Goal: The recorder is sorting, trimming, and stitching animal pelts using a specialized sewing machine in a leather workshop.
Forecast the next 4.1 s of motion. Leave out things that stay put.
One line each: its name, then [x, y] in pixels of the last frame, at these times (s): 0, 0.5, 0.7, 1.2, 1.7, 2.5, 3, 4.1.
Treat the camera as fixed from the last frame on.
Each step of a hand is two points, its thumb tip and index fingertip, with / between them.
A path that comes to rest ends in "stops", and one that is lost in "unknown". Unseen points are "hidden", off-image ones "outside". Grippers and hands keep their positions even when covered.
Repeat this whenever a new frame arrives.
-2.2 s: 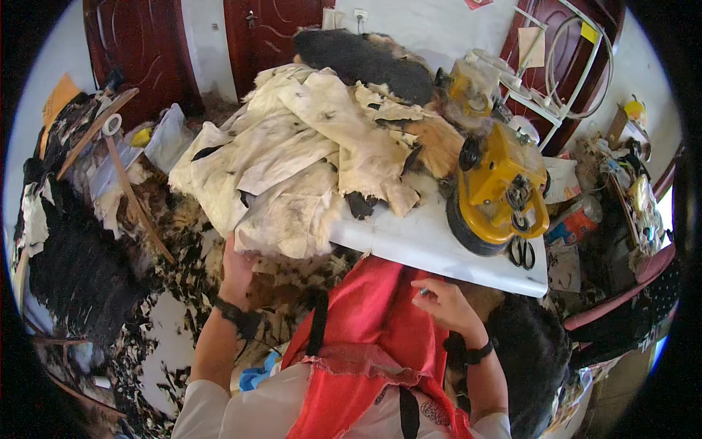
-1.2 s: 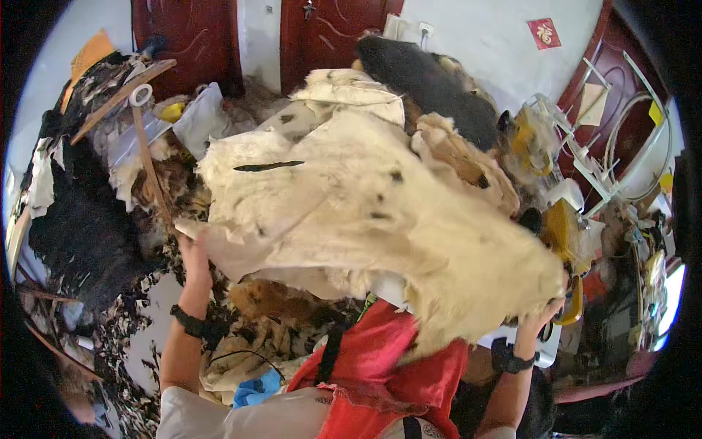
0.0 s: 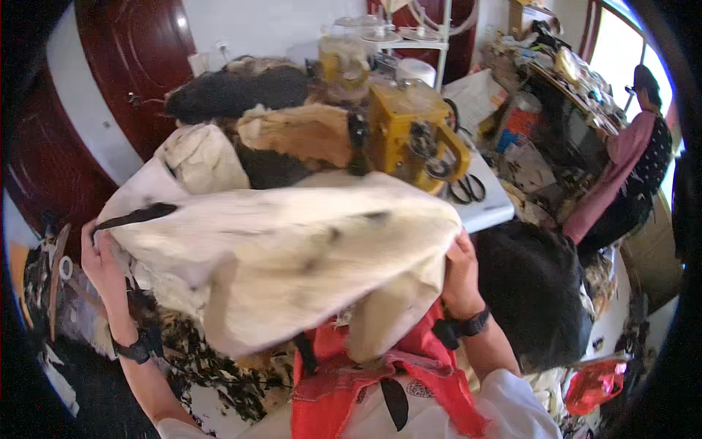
cream pelt with black fur patches: [302, 252] [375, 315] [378, 315] [430, 321] [433, 318] [425, 319] [423, 319] [415, 318]
left hand: [97, 233]/[96, 225] [320, 283]/[333, 270] [301, 294]/[309, 283] [374, 308]/[391, 293] [427, 348]/[431, 333] [411, 339]/[421, 320] [404, 338]/[413, 330] [384, 328]/[385, 325]
right hand: [442, 239]/[436, 222] [422, 305]/[428, 279] [436, 303]/[438, 274] [455, 353]/[458, 344] [446, 349]/[448, 338] [438, 349]/[442, 341] [436, 351]/[441, 342] [439, 344]/[442, 336]

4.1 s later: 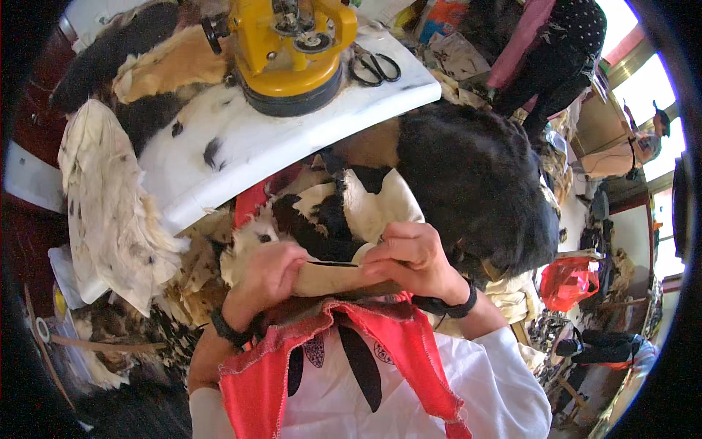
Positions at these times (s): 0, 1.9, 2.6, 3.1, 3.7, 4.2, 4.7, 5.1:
cream pelt with black fur patches: [335, 241] [307, 125] [314, 128] [320, 124] [318, 124] [327, 126] stops
left hand: [302, 262]/[302, 258] [253, 62]/[249, 63] [255, 75]/[255, 66] [280, 66]/[276, 61] [261, 87]/[255, 76] [281, 76]/[288, 55] [282, 70]/[277, 66] [286, 60]/[279, 57]
right hand: [368, 274]/[370, 263] [359, 50]/[358, 48] [368, 47]/[371, 44] [388, 44]/[392, 43] [394, 46]/[398, 45] [398, 50]/[402, 51] [400, 51]/[402, 51] [405, 56]/[408, 56]

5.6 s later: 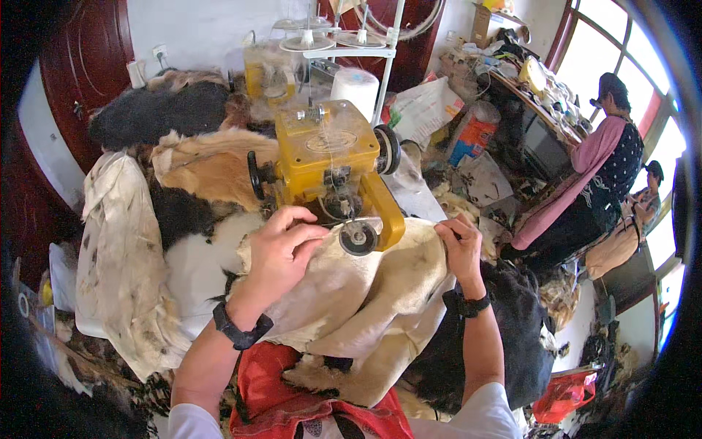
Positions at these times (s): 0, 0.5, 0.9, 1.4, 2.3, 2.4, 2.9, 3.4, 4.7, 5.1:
left hand: [317, 241]/[321, 230] [311, 233]/[310, 229] [324, 233]/[314, 216] [305, 252]/[324, 234] [313, 254]/[320, 239] [310, 252]/[311, 234] [310, 254]/[313, 237] [308, 252]/[311, 237] [301, 228]/[300, 224] [321, 233]/[319, 226]
right hand: [438, 228]/[440, 227] [441, 229]/[443, 227] [449, 225]/[450, 223] [447, 232]/[448, 229] [448, 234]/[448, 233] [448, 234]/[448, 233] [447, 236]/[448, 235] [446, 236]/[448, 235] [410, 226]/[418, 225] [423, 222]/[432, 222]

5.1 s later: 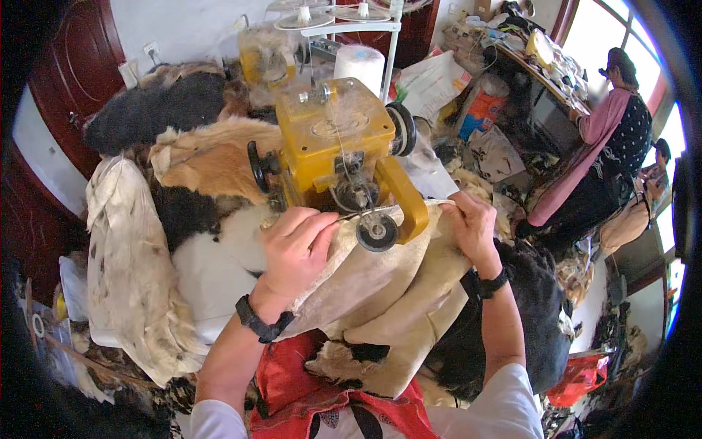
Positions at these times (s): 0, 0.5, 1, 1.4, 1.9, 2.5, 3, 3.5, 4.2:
cream pelt with black fur patches: [371, 291] [374, 291] [378, 288] [377, 287] [379, 286] [377, 301] [365, 290] [363, 289] [336, 340]
left hand: [334, 225]/[332, 219] [328, 226]/[326, 222] [343, 227]/[337, 219] [273, 181]/[255, 145] [272, 179]/[253, 137] [336, 246]/[323, 234] [263, 158]/[257, 143] [269, 170]/[254, 144] [214, 348]/[212, 343]
right hand: [442, 206]/[451, 205] [448, 206]/[456, 206] [455, 207]/[466, 210] [454, 213]/[465, 215] [456, 221]/[466, 219] [457, 261]/[463, 258] [455, 250]/[461, 248] [453, 248]/[460, 245] [411, 369]/[408, 347]

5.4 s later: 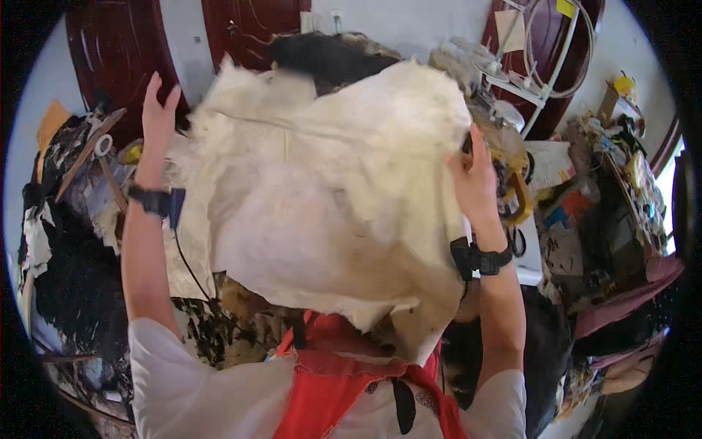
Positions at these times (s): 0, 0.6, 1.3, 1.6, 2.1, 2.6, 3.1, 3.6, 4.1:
cream pelt with black fur patches: [340, 203] [331, 233] [335, 169] [298, 158] [308, 163] [286, 190] [286, 188] [319, 194] [305, 195]
left hand: [174, 87]/[158, 75] [294, 287]/[307, 284] [174, 98]/[185, 90] [238, 196]/[235, 184] [312, 231]/[325, 223] [226, 230]/[239, 220] [228, 237]/[238, 220] [315, 299]/[330, 276] [362, 248]/[365, 220]
right hand: [458, 153]/[470, 131] [456, 266]/[450, 270] [434, 126]/[447, 114] [426, 195]/[433, 180] [390, 217]/[399, 207] [411, 221]/[422, 215] [333, 264]/[336, 253] [435, 233]/[434, 215] [411, 244]/[418, 221]

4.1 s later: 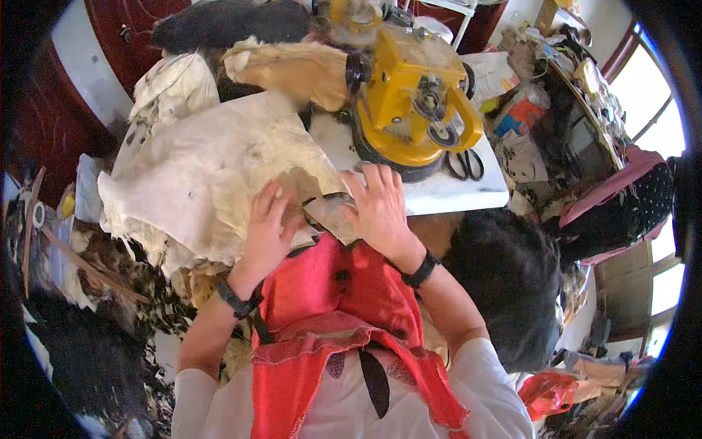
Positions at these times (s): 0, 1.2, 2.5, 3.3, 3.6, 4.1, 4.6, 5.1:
cream pelt with black fur patches: [214, 187] [219, 179] [228, 173] [225, 169] [225, 171] [275, 170] [295, 163] [297, 162]
left hand: [297, 221]/[289, 190] [304, 202]/[303, 198] [299, 204]/[302, 199] [294, 196]/[297, 192] [290, 195]/[293, 190] [368, 150]/[376, 149] [388, 132]/[389, 128] [383, 134]/[385, 130]
right hand: [348, 203]/[347, 176] [330, 212]/[326, 201] [336, 207]/[344, 202] [333, 207]/[335, 197] [331, 205]/[334, 198] [420, 178]/[425, 178] [442, 147]/[440, 137] [440, 142]/[439, 133]

